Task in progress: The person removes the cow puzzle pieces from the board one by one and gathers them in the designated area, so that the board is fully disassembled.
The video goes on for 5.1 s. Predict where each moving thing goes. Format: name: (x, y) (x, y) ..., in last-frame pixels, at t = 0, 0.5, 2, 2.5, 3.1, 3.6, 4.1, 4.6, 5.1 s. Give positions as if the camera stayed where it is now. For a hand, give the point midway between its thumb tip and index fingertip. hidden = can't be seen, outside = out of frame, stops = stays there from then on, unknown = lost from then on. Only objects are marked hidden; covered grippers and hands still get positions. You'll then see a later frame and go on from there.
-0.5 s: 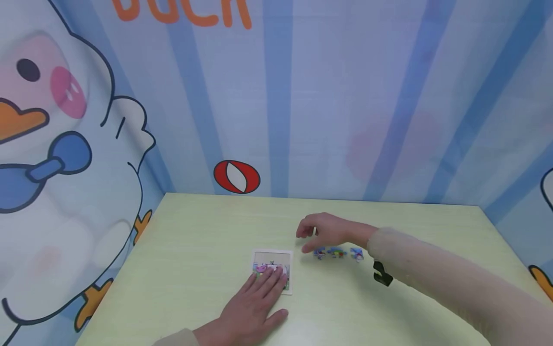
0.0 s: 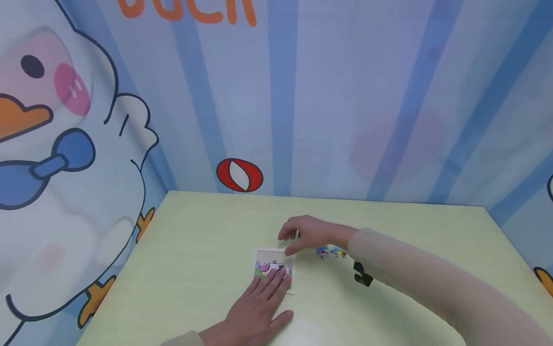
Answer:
right hand: (281, 242) (271, 246) (263, 258) stops

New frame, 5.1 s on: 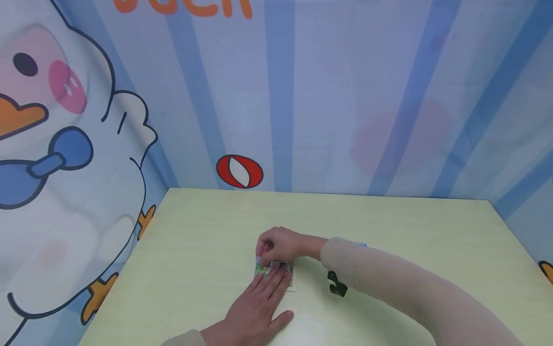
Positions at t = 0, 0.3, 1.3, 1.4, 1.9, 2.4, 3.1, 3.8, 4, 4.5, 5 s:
pink and green puzzle piece: (262, 260) (264, 254) (294, 251) (299, 251) (317, 256) (324, 263) stops
right hand: (261, 254) (263, 247) (291, 241) (295, 241) (312, 247) (319, 254) (318, 254) (320, 256) (318, 256) (295, 246) (284, 244)

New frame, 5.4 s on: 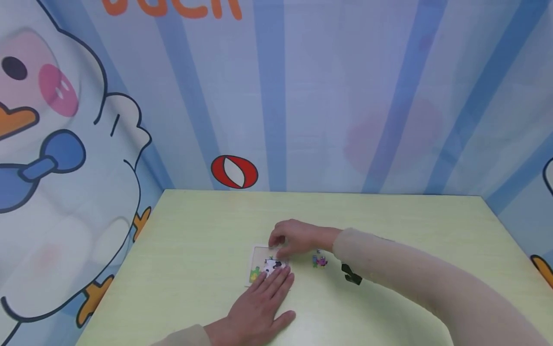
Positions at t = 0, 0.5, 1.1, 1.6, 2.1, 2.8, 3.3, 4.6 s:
white spotted center puzzle piece: (270, 263) (270, 263) (270, 264) (270, 263) (271, 264) (271, 260) (285, 255) (327, 253)
right hand: (274, 246) (272, 250) (272, 252) (271, 252) (268, 252) (269, 243) (284, 238) (325, 238)

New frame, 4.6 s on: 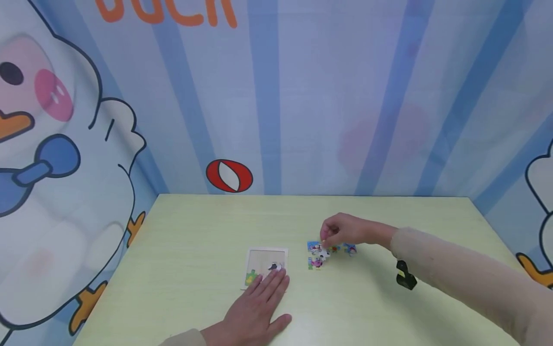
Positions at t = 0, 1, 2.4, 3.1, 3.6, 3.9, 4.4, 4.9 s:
white spotted center puzzle piece: (321, 254) (331, 264) stops
right hand: (319, 240) (326, 249) (326, 257) (326, 259) (323, 255) (308, 248) (283, 250) (276, 257)

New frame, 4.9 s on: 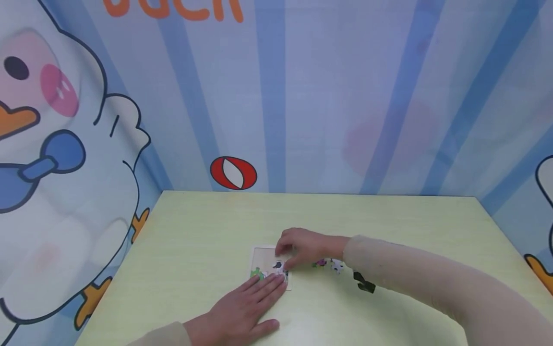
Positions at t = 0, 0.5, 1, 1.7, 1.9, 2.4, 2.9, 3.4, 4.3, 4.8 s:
black and white edge puzzle piece: (280, 265) (280, 265) (280, 266) (281, 267) (280, 265) (287, 259) (305, 255) (322, 255) (351, 261) (357, 266)
right hand: (280, 255) (278, 258) (278, 259) (277, 258) (277, 255) (284, 248) (300, 244) (316, 243) (343, 249) (348, 255)

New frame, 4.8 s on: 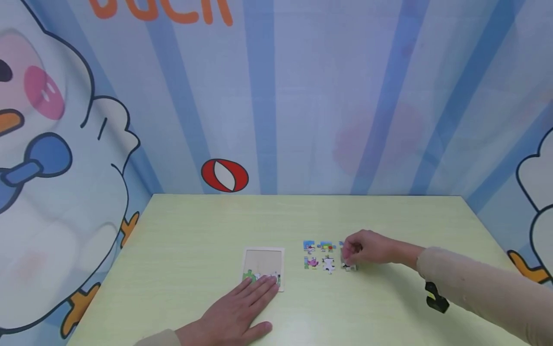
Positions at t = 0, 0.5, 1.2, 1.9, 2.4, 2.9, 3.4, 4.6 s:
right hand: (340, 255) (340, 256) (340, 255) (341, 257) (340, 258) (339, 258) (328, 253) (263, 249)

